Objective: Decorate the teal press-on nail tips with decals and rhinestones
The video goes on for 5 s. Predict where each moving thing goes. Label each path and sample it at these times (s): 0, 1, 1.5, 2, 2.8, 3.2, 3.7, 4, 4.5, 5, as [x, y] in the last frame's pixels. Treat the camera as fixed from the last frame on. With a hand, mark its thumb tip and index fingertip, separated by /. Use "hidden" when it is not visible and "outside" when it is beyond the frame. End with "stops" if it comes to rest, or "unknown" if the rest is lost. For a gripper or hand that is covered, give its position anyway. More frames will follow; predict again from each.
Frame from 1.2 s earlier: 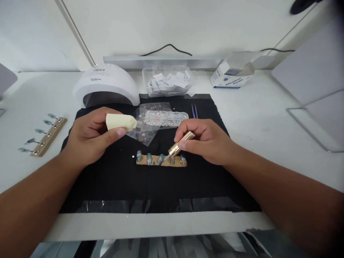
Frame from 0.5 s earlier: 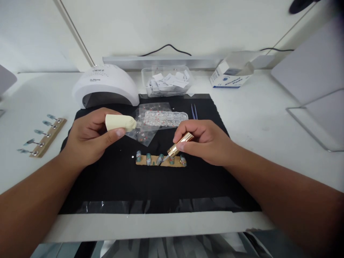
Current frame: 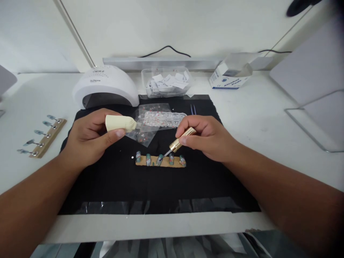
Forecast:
gold polish brush cap: [181, 140] [179, 143] [180, 137] [179, 142] [179, 146] [181, 140] [180, 143] [179, 144] [180, 140] [186, 121]
right hand: [177, 141]/[178, 142] [175, 141]/[177, 142] [178, 139]/[179, 139] [178, 144]/[178, 143] [180, 145]/[180, 145] [181, 143]/[180, 143] [179, 143]/[179, 143] [180, 144]/[179, 144] [180, 143]/[180, 143] [185, 124]/[185, 119]

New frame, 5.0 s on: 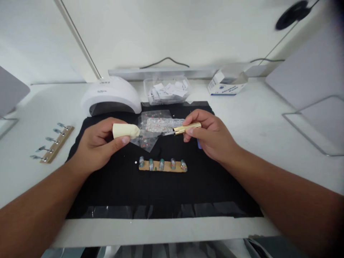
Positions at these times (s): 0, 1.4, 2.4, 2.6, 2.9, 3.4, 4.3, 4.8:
cream gel polish bottle: [126, 131] [139, 148] [126, 137] stops
gold polish brush cap: [186, 128] [168, 148] [184, 150] [183, 150] [184, 155] [184, 151] [184, 155] [184, 158]
left hand: [129, 137]/[130, 129] [140, 154]/[144, 145] [129, 142]/[132, 133] stops
right hand: [185, 131]/[185, 126] [165, 153]/[168, 149] [181, 152]/[183, 153] [182, 153]/[184, 154] [182, 157]/[185, 159] [182, 154]/[184, 157] [182, 157]/[184, 160] [183, 159]/[185, 162]

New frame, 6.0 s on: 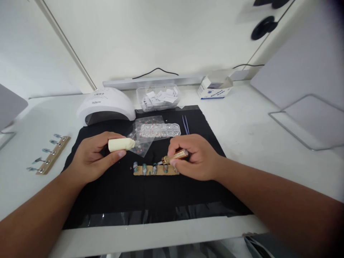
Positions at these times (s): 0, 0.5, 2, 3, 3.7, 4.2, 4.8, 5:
gold polish brush cap: [175, 157] [174, 165] [175, 159] [173, 167] [173, 165] [175, 160] [176, 151] [175, 142]
right hand: [172, 161]/[175, 164] [173, 164]/[175, 167] [173, 162]/[174, 165] [172, 165]/[175, 169] [172, 165]/[173, 168] [173, 162]/[173, 165] [174, 152]/[175, 154] [174, 144]/[175, 143]

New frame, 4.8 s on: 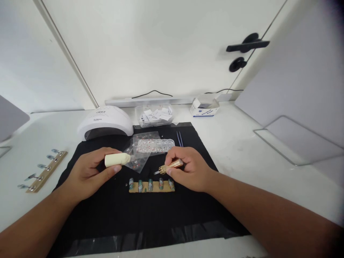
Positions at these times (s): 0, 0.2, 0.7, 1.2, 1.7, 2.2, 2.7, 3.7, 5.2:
cream gel polish bottle: [118, 160] [116, 159] [118, 161] [128, 166] [118, 157] [117, 154] [114, 154] [113, 152] [126, 169]
gold polish brush cap: [170, 166] [170, 158] [167, 157] [155, 163] [183, 159] [181, 173] [183, 172] [182, 169] [177, 164]
left hand: [119, 164]/[122, 155] [118, 164]/[121, 155] [119, 165]/[123, 159] [129, 172]/[133, 164] [120, 162]/[121, 155] [122, 158]/[121, 150] [118, 159]/[120, 149] [117, 158]/[118, 148] [126, 174]/[133, 160]
right hand: [169, 168]/[170, 170] [169, 160]/[170, 159] [165, 159]/[167, 156] [153, 169]/[156, 165] [175, 163]/[174, 158] [180, 174]/[178, 174] [180, 172]/[180, 174] [180, 169]/[179, 169] [177, 167]/[174, 161]

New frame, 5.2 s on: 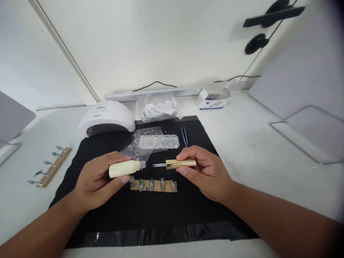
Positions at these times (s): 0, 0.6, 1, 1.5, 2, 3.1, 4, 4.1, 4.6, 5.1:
cream gel polish bottle: [125, 168] [138, 181] [126, 173] [119, 160] [117, 159] stops
gold polish brush cap: [180, 163] [169, 174] [187, 164] [188, 167] [191, 164] [193, 161] [192, 157] [192, 157] [192, 158] [196, 155]
left hand: [126, 174]/[132, 160] [136, 185]/[144, 172] [126, 177]/[132, 166] [121, 165]/[123, 154] [120, 162]/[122, 152] stops
right hand: [179, 166]/[176, 160] [170, 178]/[166, 176] [183, 166]/[183, 162] [186, 169]/[185, 167] [189, 166]/[187, 166] [191, 160]/[190, 160] [188, 158]/[188, 157] [189, 157]/[188, 156] [189, 158]/[188, 158] [193, 156]/[192, 155]

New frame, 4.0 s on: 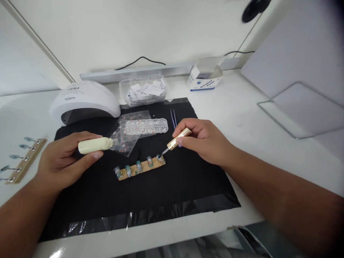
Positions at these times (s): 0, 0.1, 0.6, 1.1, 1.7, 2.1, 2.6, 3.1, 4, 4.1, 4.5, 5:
gold polish brush cap: [178, 139] [178, 139] [179, 140] [182, 136] [181, 159] [184, 165] [181, 167] [181, 161] [187, 164] [187, 161] [191, 160] [186, 159]
right hand: [175, 140]/[175, 139] [175, 140]/[175, 139] [176, 140]/[175, 140] [180, 137]/[178, 137] [178, 158]/[178, 163] [181, 163]/[182, 170] [177, 166]/[177, 173] [180, 160]/[180, 167] [186, 162]/[186, 170] [185, 160]/[187, 168] [189, 158]/[191, 167] [186, 158]/[187, 165]

